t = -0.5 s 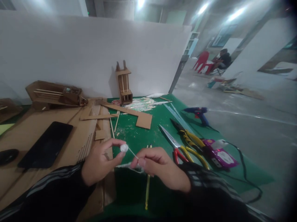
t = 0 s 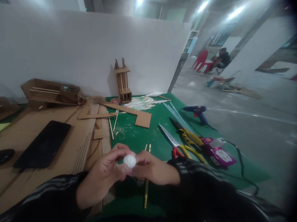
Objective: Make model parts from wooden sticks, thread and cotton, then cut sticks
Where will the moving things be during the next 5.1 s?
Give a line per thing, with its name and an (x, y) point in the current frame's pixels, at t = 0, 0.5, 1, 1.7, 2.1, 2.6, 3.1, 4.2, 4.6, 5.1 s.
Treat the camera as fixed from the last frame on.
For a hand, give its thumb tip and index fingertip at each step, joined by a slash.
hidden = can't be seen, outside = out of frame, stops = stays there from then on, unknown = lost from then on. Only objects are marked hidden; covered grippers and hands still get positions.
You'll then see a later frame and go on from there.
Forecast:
small white thread ball: (129, 161) (124, 163) (112, 147) (121, 145) (117, 147) (123, 164) (122, 158) (121, 160) (124, 173) (125, 164)
left hand: (130, 164)/(134, 156) (121, 162)/(129, 158) (113, 145)/(115, 147) (123, 146)/(122, 145) (116, 148)/(119, 148) (122, 164)/(128, 158) (124, 160)/(122, 157) (124, 165)/(120, 158) (125, 180)/(126, 167) (128, 167)/(126, 152)
right hand: (126, 170)/(126, 182) (137, 146)/(138, 153) (144, 136)/(143, 144) (128, 169)/(121, 179) (121, 181)/(129, 189) (132, 152)/(132, 158) (137, 147)/(139, 154) (129, 175)/(133, 187) (129, 160)/(128, 168) (133, 152)/(134, 161)

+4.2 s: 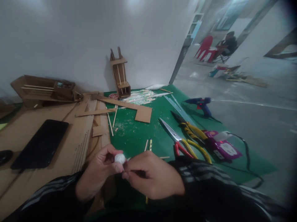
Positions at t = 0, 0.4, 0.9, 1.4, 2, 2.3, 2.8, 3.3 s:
small white thread ball: (120, 159) (124, 174) (125, 163) (123, 163) (125, 173) (126, 176) (125, 164) (121, 164)
left hand: (124, 165)/(119, 157) (124, 181)/(126, 167) (128, 166)/(126, 151) (129, 168)/(125, 160) (126, 182)/(126, 166) (129, 189)/(129, 172) (131, 168)/(127, 166) (125, 171)/(121, 162)
right hand: (129, 176)/(134, 188) (129, 159)/(128, 166) (133, 151)/(134, 160) (131, 169)/(130, 180) (125, 175)/(123, 182) (129, 156)/(132, 165) (125, 163)/(127, 172) (119, 182)/(122, 192)

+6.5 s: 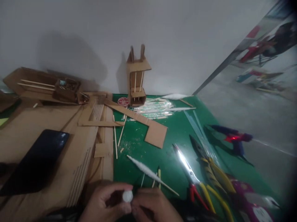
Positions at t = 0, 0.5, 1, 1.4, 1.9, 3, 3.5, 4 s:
small white thread ball: hidden (129, 203) outside (131, 216) (129, 202) (131, 211) (128, 204) (136, 217)
wooden stick wound with white thread: (147, 171) (146, 179) (139, 183) (144, 175) (152, 169) (152, 170) (151, 174) (149, 174)
right hand: (128, 207)/(133, 220) (125, 214)/outside (134, 200)/(134, 212) (136, 197)/(137, 209) outside (138, 205)/(136, 215) outside (133, 201)/(133, 218)

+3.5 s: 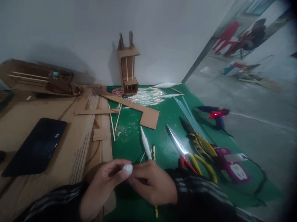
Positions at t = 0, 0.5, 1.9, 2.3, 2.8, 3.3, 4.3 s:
small white thread ball: (128, 170) (135, 178) (121, 165) (120, 165) (120, 163) (119, 165) (116, 163)
left hand: (127, 168)/(130, 164) (132, 173)/(132, 174) (125, 169)/(123, 161) (121, 168)/(121, 161) (124, 165)/(123, 161) (123, 166)/(123, 166) (120, 166)/(118, 163)
right hand: (132, 181)/(138, 192) (132, 167)/(133, 180) (154, 157)/(156, 171) (134, 165)/(131, 162) (149, 151)/(147, 163) (135, 157)/(133, 156) (143, 153)/(139, 165)

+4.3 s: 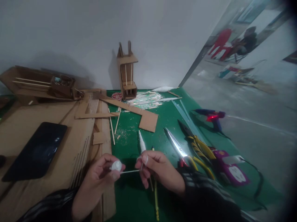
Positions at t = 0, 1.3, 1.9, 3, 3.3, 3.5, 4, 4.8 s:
small white thread ball: (116, 166) (112, 161) (117, 164) (130, 183) (124, 172) (122, 168) (126, 174) (131, 185)
left hand: (120, 169)/(118, 166) (113, 161)/(113, 156) (119, 162)/(123, 158) (129, 187)/(130, 169) (124, 175)/(128, 167) (122, 171)/(125, 163) (127, 176)/(132, 170) (129, 187)/(124, 176)
right hand: (142, 155)/(138, 168) (136, 194)/(146, 200) (145, 179)/(153, 185) (134, 165)/(133, 170) (131, 171)/(132, 178) (130, 178)/(133, 185) (134, 185)/(133, 191) (130, 172)/(126, 177)

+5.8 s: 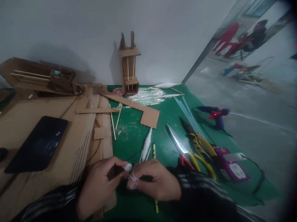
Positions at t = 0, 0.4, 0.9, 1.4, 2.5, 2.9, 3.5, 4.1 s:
small white thread ball: (128, 167) (133, 180) (128, 170) (126, 163) (130, 178) (131, 176) (125, 163) (117, 154)
left hand: (125, 171)/(126, 169) (131, 181)/(128, 180) (126, 174)/(131, 167) (124, 166)/(128, 159) (130, 177)/(131, 176) (128, 177)/(127, 164) (124, 164)/(128, 158) (116, 153)/(120, 148)
right hand: (131, 186)/(129, 189) (132, 170)/(131, 171) (130, 167)/(130, 173) (131, 170)/(133, 180) (135, 170)/(130, 172) (131, 165)/(130, 172) (130, 168)/(132, 177) (136, 171)/(127, 172)

